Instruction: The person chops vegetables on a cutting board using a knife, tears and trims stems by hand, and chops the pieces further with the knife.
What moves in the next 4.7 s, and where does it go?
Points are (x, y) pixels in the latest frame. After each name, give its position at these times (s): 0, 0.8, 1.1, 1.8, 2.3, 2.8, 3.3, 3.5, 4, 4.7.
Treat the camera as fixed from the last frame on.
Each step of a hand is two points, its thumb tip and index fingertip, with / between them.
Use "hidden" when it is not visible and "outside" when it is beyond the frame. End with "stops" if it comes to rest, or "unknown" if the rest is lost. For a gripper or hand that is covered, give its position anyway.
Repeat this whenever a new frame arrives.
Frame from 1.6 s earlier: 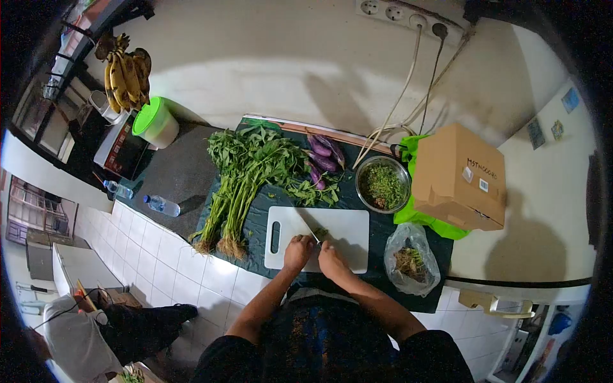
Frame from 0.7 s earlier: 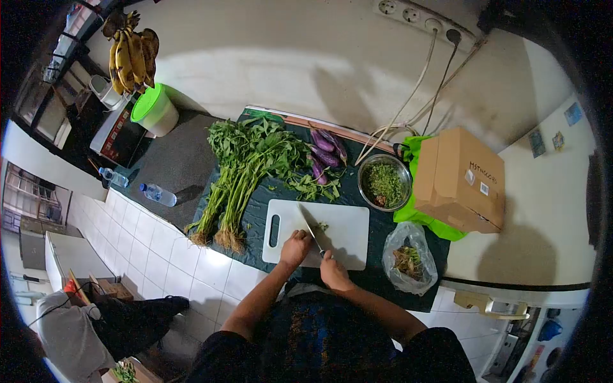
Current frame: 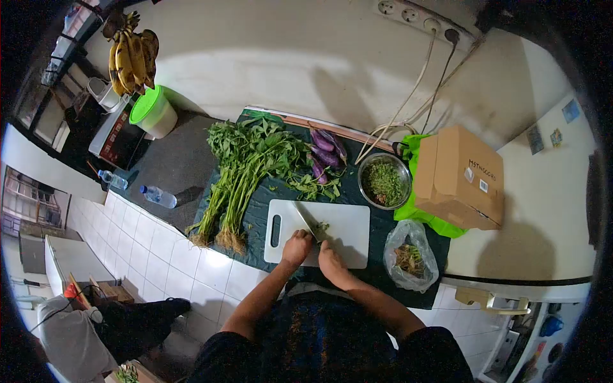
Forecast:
left hand: (311, 242)/(309, 239) (310, 242)/(309, 239) (310, 244)/(309, 240) (308, 241)/(307, 238) (310, 242)/(308, 240) (307, 248)/(307, 244) (302, 248)/(306, 242) (302, 247)/(305, 242) (302, 250)/(305, 243) (299, 253)/(303, 244)
right hand: (324, 253)/(326, 245) (322, 257)/(325, 253) (321, 253)/(325, 249) (321, 249)/(325, 244) (318, 250)/(322, 246) (318, 254)/(321, 251) (320, 259)/(322, 256) (317, 254)/(320, 247) (317, 254)/(321, 251) (317, 260)/(320, 257)

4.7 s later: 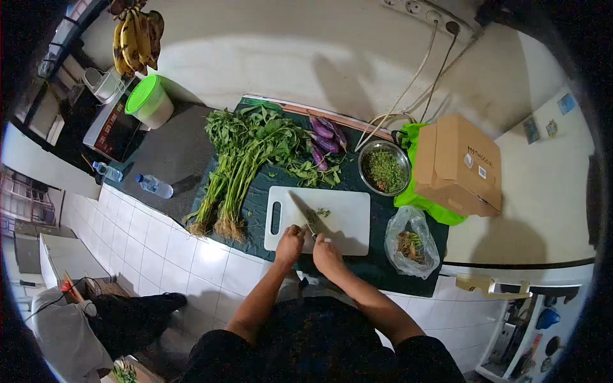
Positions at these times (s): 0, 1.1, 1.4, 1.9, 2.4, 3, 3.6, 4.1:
right hand: (320, 247)/(322, 243) (317, 248)/(320, 244) (316, 237)/(319, 234) (319, 248)/(323, 242) (318, 243)/(322, 239) (316, 242)/(320, 238) (314, 236)/(319, 233) (314, 235)/(319, 232)

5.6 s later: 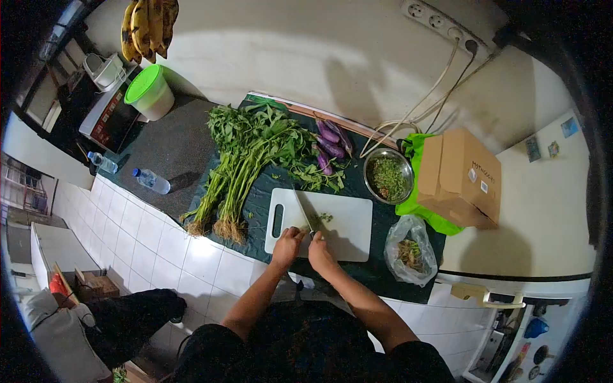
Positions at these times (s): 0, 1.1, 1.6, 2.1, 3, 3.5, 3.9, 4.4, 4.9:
black-handled kitchen knife: (306, 216) (306, 223) (306, 223) (305, 225) (301, 220) (301, 222) (298, 220) stops

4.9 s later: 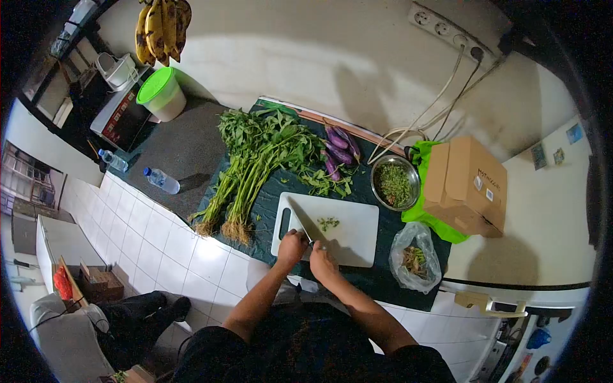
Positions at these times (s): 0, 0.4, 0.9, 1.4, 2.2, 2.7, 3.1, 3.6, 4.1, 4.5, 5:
black-handled kitchen knife: (302, 227) (307, 230) (359, 237) (375, 245) (371, 234) (367, 235) (329, 212) stops
small bunch of green stems: (304, 235) (303, 235) (336, 224) (336, 224) (336, 224) (336, 224) hidden hidden hidden hidden hidden
leafy green sprig: hidden hidden hidden hidden (331, 175) (342, 174) (352, 212) (334, 229) (337, 224) (334, 217) (332, 211)
left hand: (306, 240)/(304, 238) (309, 241)/(303, 238) (326, 235)/(325, 232) (330, 238)/(329, 233) (334, 184)/(333, 182) (335, 176)/(334, 173) (331, 205)/(331, 201) (316, 208)/(308, 206) (329, 216)/(332, 219) (330, 201)/(330, 203) (324, 199)/(325, 198)
right hand: (315, 251)/(318, 246) (320, 255)/(322, 251) (348, 266)/(356, 262) (358, 270)/(363, 267) (357, 267)/(361, 258) (356, 266)/(360, 256) (356, 234)/(361, 228) (331, 224)/(332, 225) (330, 231)/(330, 230) (332, 222)/(334, 218) (327, 229)/(325, 216)

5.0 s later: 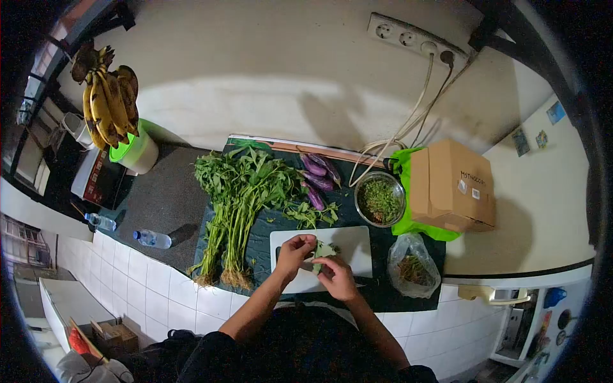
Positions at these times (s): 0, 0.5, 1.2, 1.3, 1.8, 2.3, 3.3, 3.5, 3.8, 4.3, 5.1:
leafy green sprig: (323, 252) (326, 250) (329, 252) (328, 248) (325, 254) (321, 252) (324, 253) (326, 270) (327, 263) (321, 267) (319, 250)
left hand: (312, 240)/(314, 238) (319, 247)/(320, 241) (322, 251)/(320, 241) (324, 251)/(321, 242) (316, 248)/(318, 242) (313, 250)/(314, 247) (316, 250)/(315, 240) (319, 256)/(326, 259) (314, 250)/(320, 260) (316, 259)/(319, 263) (318, 258)/(318, 254)
right hand: (321, 271)/(316, 260) (324, 268)/(324, 264) (334, 262)/(339, 258) (331, 260)/(335, 255) (331, 256)/(329, 252) (330, 261)/(328, 257) (332, 264)/(331, 258) (334, 264)/(334, 262) (334, 267)/(328, 263) (325, 278)/(318, 268) (321, 273)/(321, 267)

